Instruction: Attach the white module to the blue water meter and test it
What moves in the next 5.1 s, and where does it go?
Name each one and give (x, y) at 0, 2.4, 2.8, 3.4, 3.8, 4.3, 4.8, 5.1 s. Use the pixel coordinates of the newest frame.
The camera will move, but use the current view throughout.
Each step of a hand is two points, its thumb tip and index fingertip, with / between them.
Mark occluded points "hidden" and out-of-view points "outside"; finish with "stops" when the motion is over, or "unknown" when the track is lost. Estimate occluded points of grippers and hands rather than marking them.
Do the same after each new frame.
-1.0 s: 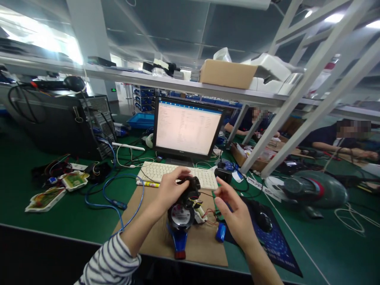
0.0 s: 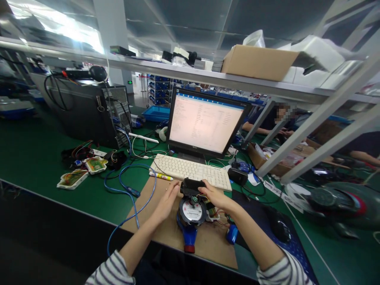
white electronic module with wires: (212, 211) (212, 211) (212, 211) (212, 211) (213, 208) (218, 202) (220, 207) (222, 209)
green-handled pliers: hidden hidden (225, 162) (246, 212) (255, 221) stops
left hand: (178, 185)/(180, 182) (197, 205)/(187, 181) (196, 204)/(186, 180) (198, 201)/(183, 177) (209, 204)/(208, 187) (220, 200)/(215, 199) (222, 190)/(216, 198) (223, 191)/(216, 198)

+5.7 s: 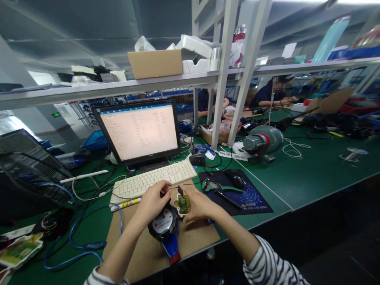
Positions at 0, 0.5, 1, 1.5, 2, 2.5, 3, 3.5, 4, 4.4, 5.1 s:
white electronic module with wires: (182, 203) (177, 180) (152, 195) (152, 201) stops
left hand: (170, 192)/(172, 188) (170, 187)/(173, 187) (155, 207)/(152, 189) (154, 216)/(155, 194) (159, 219)/(151, 195) (161, 215)/(151, 195) stops
right hand: (184, 222)/(178, 187) (179, 193)/(184, 167) (178, 182)/(167, 171) (161, 212)/(155, 195) (164, 213)/(157, 203) stops

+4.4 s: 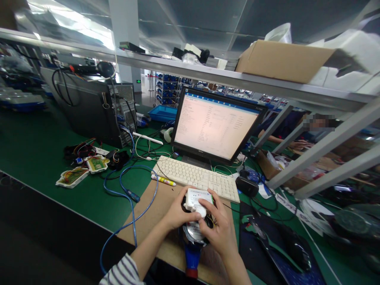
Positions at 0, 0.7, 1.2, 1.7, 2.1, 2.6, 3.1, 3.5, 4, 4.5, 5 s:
blue cable with probe: (133, 196) (133, 196) (133, 196) (133, 196) (133, 196) (133, 196) (133, 196) (132, 199) (151, 191) (188, 185) (195, 184)
left hand: (201, 217)/(194, 190) (200, 217)/(194, 189) (201, 217)/(194, 189) (201, 217)/(194, 190) (201, 217)/(194, 190) (201, 217)/(194, 190) (201, 217)/(192, 187) (138, 188)/(130, 199) (153, 186)/(150, 189) (192, 187)/(191, 177) (197, 187)/(193, 174)
right hand: (204, 217)/(200, 203) (203, 217)/(200, 202) (203, 217)/(200, 202) (202, 217)/(199, 202) (203, 216)/(199, 203) (202, 216)/(200, 203) (202, 216)/(205, 194) (201, 214)/(209, 191) stops

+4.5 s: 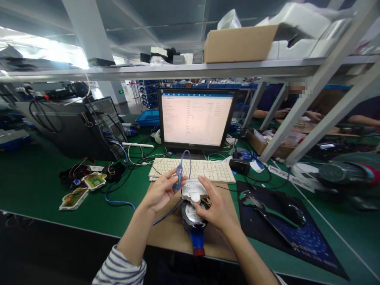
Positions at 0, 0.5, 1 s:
blue cable with probe: (178, 177) (187, 175) (189, 176)
left hand: (181, 178)/(181, 170) (188, 177)/(184, 167) (189, 178)/(185, 167)

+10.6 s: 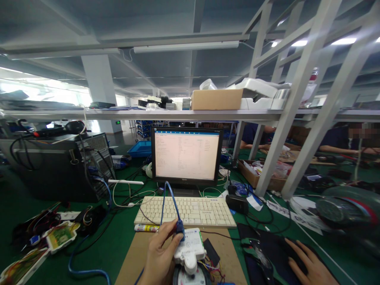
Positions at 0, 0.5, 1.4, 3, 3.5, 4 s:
white electronic module with wires: (191, 247) (191, 247) (191, 247) (191, 247) (189, 242) (176, 214)
blue cable with probe: (180, 228) (180, 228) (180, 229) (100, 277) stops
blue battery pack: outside outside outside outside (230, 282) (211, 244)
left hand: (178, 235)/(178, 222) (179, 235)/(178, 222) (179, 235)/(179, 222) (141, 265)/(129, 240) (192, 269)/(183, 227) (180, 229)/(170, 207)

